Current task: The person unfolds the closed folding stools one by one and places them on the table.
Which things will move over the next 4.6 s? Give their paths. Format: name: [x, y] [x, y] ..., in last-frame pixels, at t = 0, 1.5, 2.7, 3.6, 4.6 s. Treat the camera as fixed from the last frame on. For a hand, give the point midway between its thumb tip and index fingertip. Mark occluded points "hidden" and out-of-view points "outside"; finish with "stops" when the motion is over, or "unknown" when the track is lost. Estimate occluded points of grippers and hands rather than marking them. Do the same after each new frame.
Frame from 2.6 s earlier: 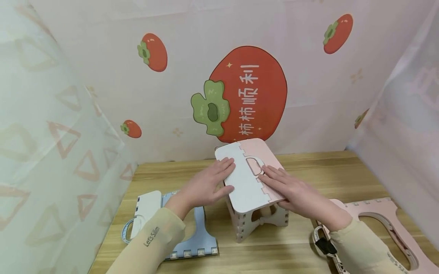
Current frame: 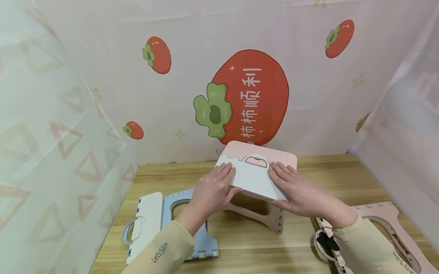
pink and white folding stool: [254, 181] [251, 170] [249, 166] [248, 160] [249, 161]
left hand: [235, 179] [236, 174] [236, 168] [232, 163] [168, 204]
right hand: [268, 187] [269, 174] [267, 168] [266, 161] [243, 184]

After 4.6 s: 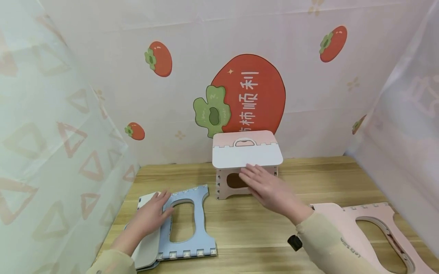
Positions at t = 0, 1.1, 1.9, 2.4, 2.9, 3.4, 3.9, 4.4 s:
left hand: [167, 202] [134, 220] unknown
right hand: [240, 183] [192, 245] [190, 250] [189, 251] [189, 252] [190, 250] stops

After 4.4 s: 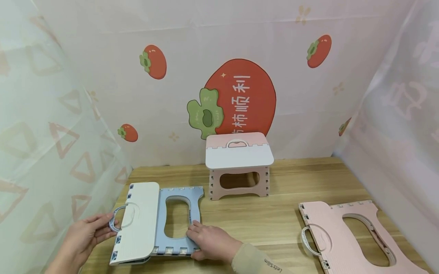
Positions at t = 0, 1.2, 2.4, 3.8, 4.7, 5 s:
blue and white folding stool: [158, 222] [159, 214] [166, 207] [177, 204] stops
left hand: [110, 215] [114, 195] [132, 179] [143, 182] [172, 230] [177, 230]

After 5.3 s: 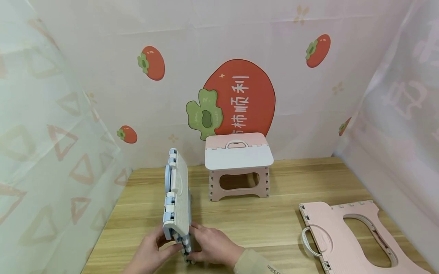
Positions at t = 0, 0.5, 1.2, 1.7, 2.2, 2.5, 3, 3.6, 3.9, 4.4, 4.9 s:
blue and white folding stool: [178, 205] [178, 205] [176, 207] [174, 208] [172, 209] [171, 209] [170, 209] [168, 210] stops
left hand: [179, 232] [178, 232] [170, 236] [165, 237] [160, 238] [158, 238] [155, 239] [151, 239] [150, 238] [149, 239] [146, 240]

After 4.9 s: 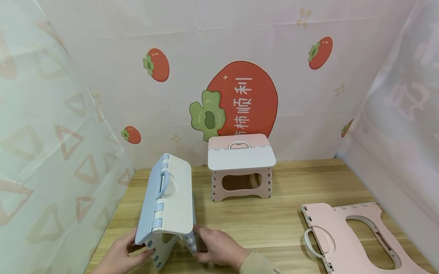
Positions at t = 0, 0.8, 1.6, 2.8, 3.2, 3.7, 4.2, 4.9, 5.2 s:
left hand: [149, 240] [146, 241] [143, 241] [140, 241] [138, 242] [137, 241] [136, 242] stops

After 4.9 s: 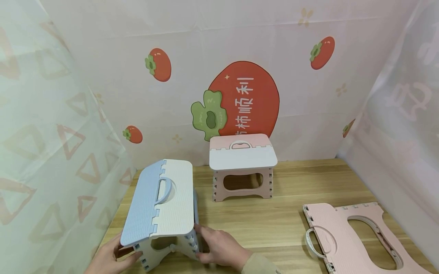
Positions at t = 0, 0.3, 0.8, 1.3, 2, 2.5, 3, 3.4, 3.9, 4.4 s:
left hand: [136, 243] [136, 243] [136, 242] [126, 240] [122, 211] [140, 208] [143, 208] stops
right hand: [191, 242] [191, 242] [191, 241] [193, 239] [201, 216] [197, 207] [187, 207] [176, 209] [170, 213] [171, 213]

